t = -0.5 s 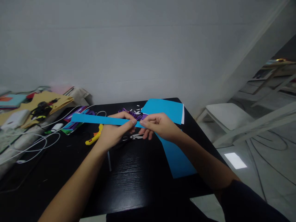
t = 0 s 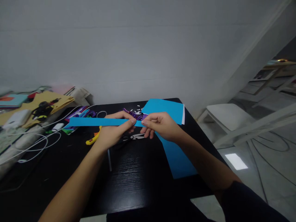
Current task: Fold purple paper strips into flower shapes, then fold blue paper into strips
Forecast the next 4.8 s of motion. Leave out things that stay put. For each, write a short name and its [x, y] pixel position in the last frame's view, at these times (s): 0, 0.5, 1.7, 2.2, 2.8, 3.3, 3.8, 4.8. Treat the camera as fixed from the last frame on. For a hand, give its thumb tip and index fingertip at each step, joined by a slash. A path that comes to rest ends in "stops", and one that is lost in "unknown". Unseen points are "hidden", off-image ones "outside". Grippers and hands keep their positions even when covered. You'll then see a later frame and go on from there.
folded blue paper strip: [111, 122] [113, 124] [130, 124] [132, 123] [136, 125] [136, 125] [136, 124] [133, 123]
left hand: [134, 119]/[133, 122] [138, 121]/[136, 124] [134, 122]/[133, 123] [119, 116]/[118, 118] [130, 120]/[128, 123] [129, 120]/[128, 122] [129, 118]/[128, 121] [136, 121]/[134, 124]

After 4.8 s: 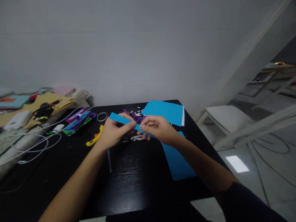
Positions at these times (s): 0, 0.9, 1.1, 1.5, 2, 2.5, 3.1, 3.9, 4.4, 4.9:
folded blue paper strip: [134, 125] [132, 125] [129, 123] [126, 122] [117, 119] [129, 118] [132, 117] [138, 126] [137, 122] [144, 130]
left hand: [137, 123]/[134, 126] [133, 121]/[132, 124] [127, 118]/[126, 121] [134, 122]/[132, 124] [123, 117]/[121, 119] [136, 121]/[135, 116] [138, 122]/[134, 124] [140, 127]/[138, 124] [139, 124]/[136, 126] [142, 132]/[145, 128]
right hand: [138, 128]/[141, 129] [139, 128]/[141, 128] [140, 128]/[142, 128] [140, 128]/[142, 128] [141, 128]/[141, 125] [139, 127]/[136, 122] [138, 129]/[139, 121] [138, 130]/[141, 126] [137, 130]/[141, 129] [143, 118]/[134, 120]

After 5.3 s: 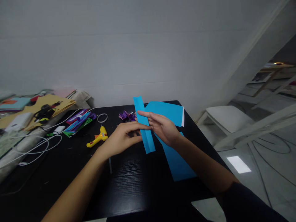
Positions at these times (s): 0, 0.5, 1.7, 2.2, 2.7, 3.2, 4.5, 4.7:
folded blue paper strip: [144, 125] [142, 129] [145, 126] [144, 123] [140, 121] [140, 128] [141, 132] [141, 132]
left hand: [145, 137]/[151, 129] [142, 134]/[146, 129] [144, 134]/[144, 139] [144, 128]/[142, 133] [142, 126]/[139, 130] [138, 124]/[140, 117] [138, 125]/[139, 121] [138, 124]/[138, 120]
right hand: [149, 111]/[138, 111] [149, 112]/[141, 108] [144, 118]/[144, 115] [145, 117]/[147, 113] [145, 118]/[142, 115] [142, 123]/[140, 116] [142, 123]/[142, 120] [142, 123]/[142, 120]

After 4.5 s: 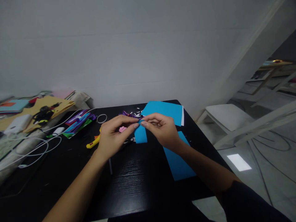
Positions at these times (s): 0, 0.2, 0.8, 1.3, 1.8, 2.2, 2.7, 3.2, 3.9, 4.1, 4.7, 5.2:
folded blue paper strip: [141, 133] [141, 133] [141, 132] [140, 131] [142, 131] [145, 128] [146, 128] [145, 130] [131, 122] stops
left hand: [137, 125]/[138, 121] [137, 125]/[137, 120] [137, 125]/[137, 119] [136, 123]/[137, 119] [136, 124]/[137, 120] [137, 125]/[137, 119] [137, 125]/[138, 118] [137, 124]/[137, 124] [119, 117]/[118, 118] [119, 118]/[118, 119] [119, 119]/[120, 119] [116, 116]/[116, 116]

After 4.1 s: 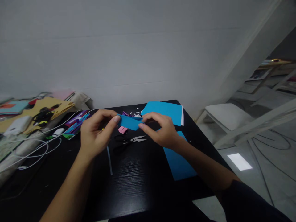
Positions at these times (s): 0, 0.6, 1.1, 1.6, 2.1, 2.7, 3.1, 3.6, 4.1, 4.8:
folded blue paper strip: [129, 122] [131, 122] [130, 122] [129, 121] [130, 120] [136, 118] [135, 116] [135, 118] [137, 121] [143, 119]
left hand: [119, 119]/[118, 119] [119, 119]/[119, 120] [115, 117]/[115, 117] [115, 117]/[115, 117] [117, 116]/[116, 116] [122, 116]/[121, 120] [122, 115]/[120, 119] [122, 116]/[121, 120] [124, 117]/[122, 121] [133, 129]/[130, 132]
right hand: [140, 126]/[142, 124] [141, 125]/[143, 125] [141, 125]/[141, 119] [142, 123]/[143, 121] [143, 120]/[144, 120] [144, 124]/[142, 115] [148, 119]/[141, 112] [149, 118]/[145, 129] [151, 115]/[165, 133] [153, 107]/[151, 115]

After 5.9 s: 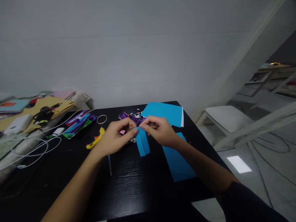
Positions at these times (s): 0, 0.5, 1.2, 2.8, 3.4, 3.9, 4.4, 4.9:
folded blue paper strip: [142, 141] [141, 143] [135, 150] [130, 198] [141, 187] [143, 170] [151, 169] [149, 171]
left hand: [138, 129]/[135, 133] [138, 130]/[136, 134] [135, 135]/[134, 139] [143, 178]/[134, 172] [147, 160]/[146, 159] [145, 153]/[143, 155] stops
right hand: [140, 126]/[141, 129] [141, 130]/[142, 130] [143, 136]/[144, 136] [133, 171]/[142, 175] [139, 153]/[148, 164] [143, 153]/[144, 157] [146, 153]/[148, 155] [146, 155]/[147, 156]

